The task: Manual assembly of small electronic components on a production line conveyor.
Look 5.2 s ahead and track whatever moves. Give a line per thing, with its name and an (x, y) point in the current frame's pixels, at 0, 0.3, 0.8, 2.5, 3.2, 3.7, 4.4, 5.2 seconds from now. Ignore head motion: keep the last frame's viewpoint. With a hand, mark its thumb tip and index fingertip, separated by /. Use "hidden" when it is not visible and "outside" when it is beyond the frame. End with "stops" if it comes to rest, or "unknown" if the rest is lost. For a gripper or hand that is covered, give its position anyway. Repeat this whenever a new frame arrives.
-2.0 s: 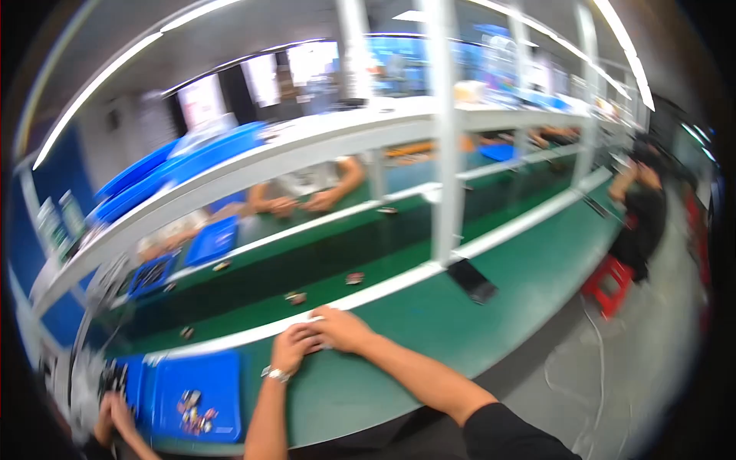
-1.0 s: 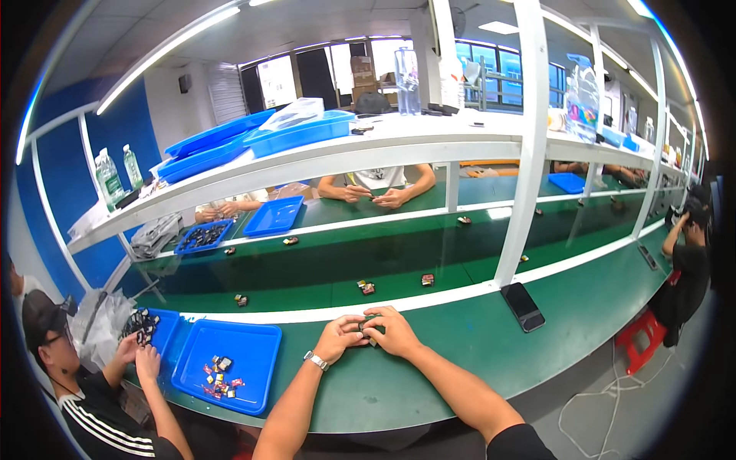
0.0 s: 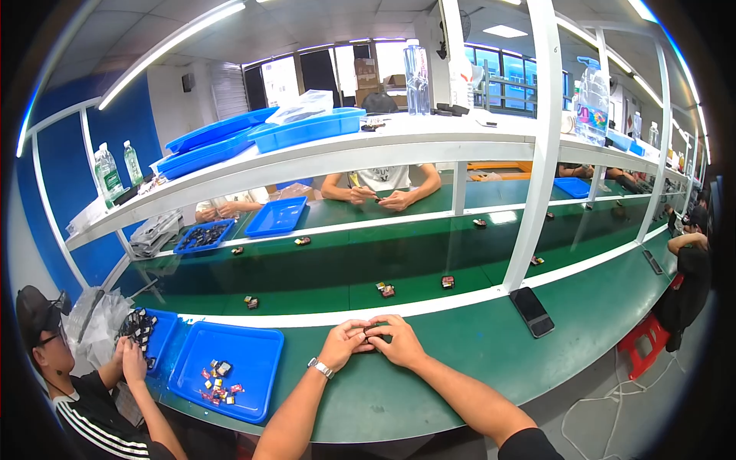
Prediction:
small black electronic module with battery: (367, 336) (365, 334) (374, 337) hidden hidden hidden (354, 312) (393, 291)
small black electronic module with battery: (385, 290) (385, 290) (385, 290) (385, 290) (385, 290) (385, 290) (385, 290) (441, 282)
left hand: (363, 334)/(368, 325) (361, 333)/(364, 323) (362, 333)/(366, 323) (340, 332)/(343, 326) (342, 335)/(345, 329) (340, 336)/(344, 328) (336, 307)/(337, 303) (350, 314)/(349, 308)
right hand: (371, 340)/(368, 334) (371, 340)/(366, 333) (374, 338)/(371, 331) (350, 333)/(352, 328) (343, 333)/(352, 327) (342, 338)/(351, 328) (397, 311)/(401, 304) (436, 291)/(449, 277)

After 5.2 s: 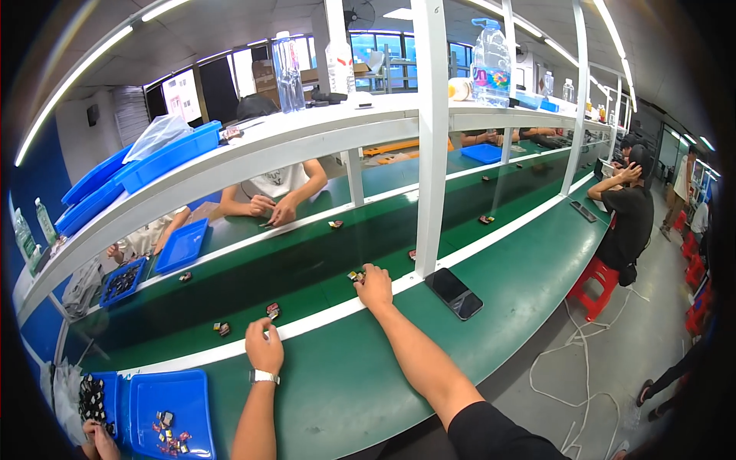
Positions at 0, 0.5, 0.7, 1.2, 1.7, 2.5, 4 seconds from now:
small black electronic module with battery: (358, 276) (325, 356) (326, 356) (326, 358) (329, 358) (313, 350) (274, 357)
small black electronic module with battery: (412, 254) hidden hidden hidden (471, 248) hidden (433, 249)
left hand: (270, 330)/(268, 324) (311, 346)/(321, 345) (316, 350)/(323, 347) (311, 356)/(319, 353) (312, 356)/(320, 354) (307, 350)/(310, 344) (287, 358)/(285, 340)
right hand: (352, 287)/(362, 271) (339, 348)/(328, 325) (430, 255)/(432, 249) (422, 247)/(423, 242) (461, 258)/(472, 231) (380, 265)/(385, 256) (293, 354)/(290, 349)

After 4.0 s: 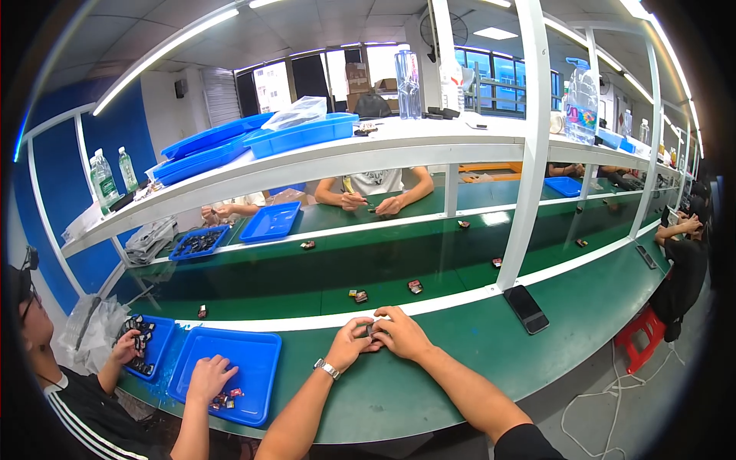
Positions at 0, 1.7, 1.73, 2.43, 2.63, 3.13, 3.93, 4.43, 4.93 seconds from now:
small black electronic module with battery: (371, 330) (375, 349) (375, 349) (381, 348) (383, 345) (377, 345) (375, 345) (440, 348) (387, 297)
left hand: (370, 339)/(372, 322) (366, 330)/(370, 319) (365, 330)/(370, 319) (363, 330)/(367, 319) (364, 331)/(367, 320) (363, 329)/(368, 318) (366, 328)/(370, 318) (361, 325)/(363, 321) (347, 290)/(348, 289)
right hand: (378, 336)/(377, 330) (372, 335)/(369, 329) (372, 335)/(369, 329) (370, 336)/(366, 331) (373, 335)/(368, 330) (374, 331)/(371, 326) (372, 330)/(372, 324) (375, 328)/(373, 317) (435, 289)/(441, 278)

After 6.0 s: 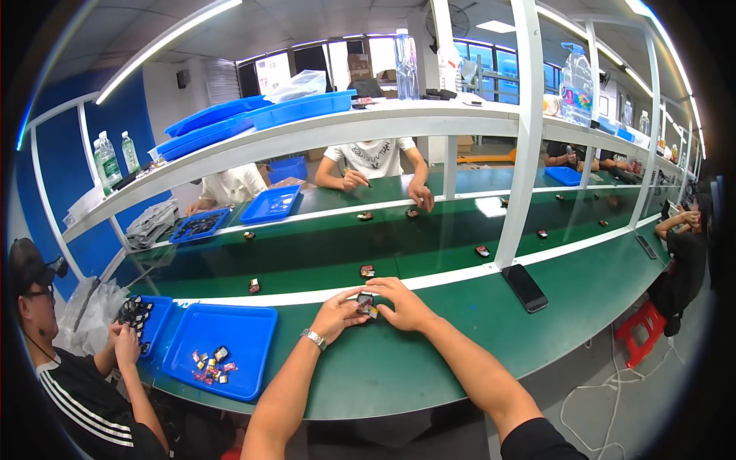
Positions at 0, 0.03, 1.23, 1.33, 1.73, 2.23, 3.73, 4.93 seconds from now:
right hand: (377, 310)/(366, 290) (376, 309)/(364, 293) (368, 316)/(367, 313) (366, 315)/(366, 311) (365, 312)/(364, 308) (365, 310)/(361, 304) (368, 305)/(368, 300) (366, 310)/(362, 305)

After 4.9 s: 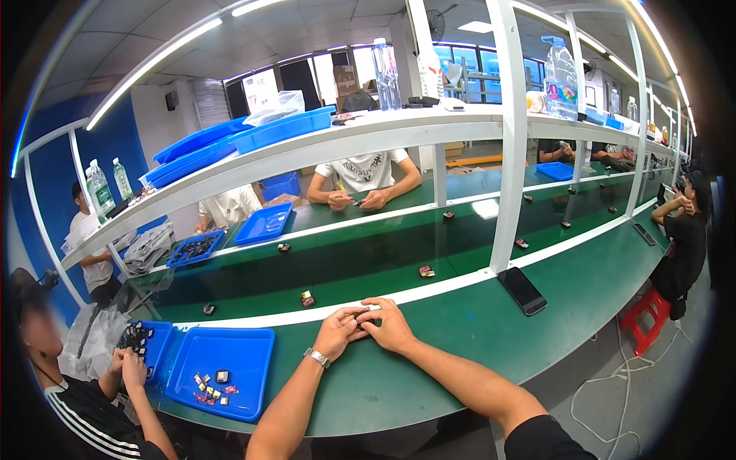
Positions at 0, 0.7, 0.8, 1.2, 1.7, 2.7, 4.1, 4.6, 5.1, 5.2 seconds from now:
small black electronic module with battery: (360, 317) (359, 317) (358, 317) (359, 318) (356, 321) (355, 319) (352, 317) (389, 277) (399, 277) (399, 277)
small black electronic module with battery: (307, 299) (307, 299) (307, 299) (307, 299) (307, 299) (307, 299) (307, 299) (307, 299) (301, 296) (273, 319)
left hand: (357, 320)/(362, 310) (356, 320)/(359, 309) (355, 320)/(358, 309) (354, 319)/(358, 308) (353, 319)/(356, 308) (353, 318)/(355, 311) (342, 317)/(345, 306) (345, 319)/(349, 314) (342, 316)/(347, 313) (336, 313)/(343, 314)
right hand: (364, 325)/(360, 320) (364, 324)/(360, 319) (364, 323)/(357, 318) (364, 324)/(359, 319) (364, 322)/(362, 317) (360, 318)/(360, 313) (355, 320)/(357, 308) (385, 282)/(393, 262) (361, 299)/(370, 279) (355, 316)/(360, 291)

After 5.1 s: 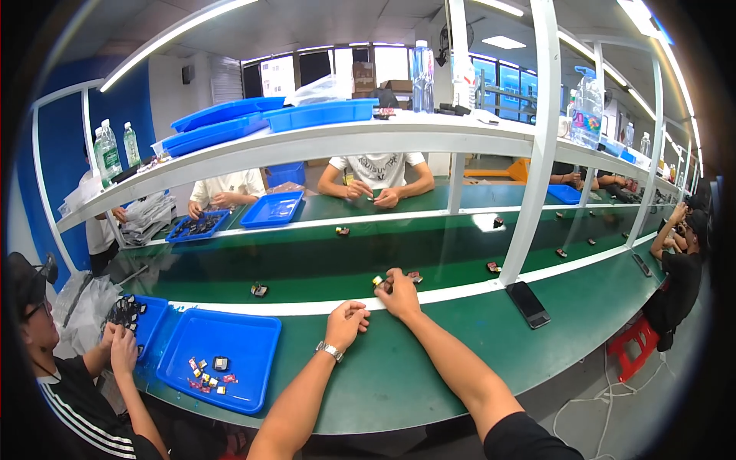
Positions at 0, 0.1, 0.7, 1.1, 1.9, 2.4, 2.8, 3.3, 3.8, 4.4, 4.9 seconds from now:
small black electronic module with battery: (383, 284) (378, 304) (399, 318) (401, 316) (407, 316) (413, 316) (415, 318) (413, 319) (422, 310) (421, 307) (423, 304)
left hand: (361, 310)/(365, 308) (355, 306)/(361, 308) (363, 314)/(370, 307) (365, 315)/(370, 307) (367, 318)/(374, 308) (373, 324)/(377, 310) (369, 319)/(374, 308) stops
right hand: (378, 294)/(389, 276) (374, 310)/(381, 286) (379, 323)/(375, 312) (383, 322)/(378, 316) (383, 327)/(380, 322) (382, 326)/(381, 324) (377, 325)/(377, 320) (375, 324)/(373, 318) (378, 321)/(374, 315) stops

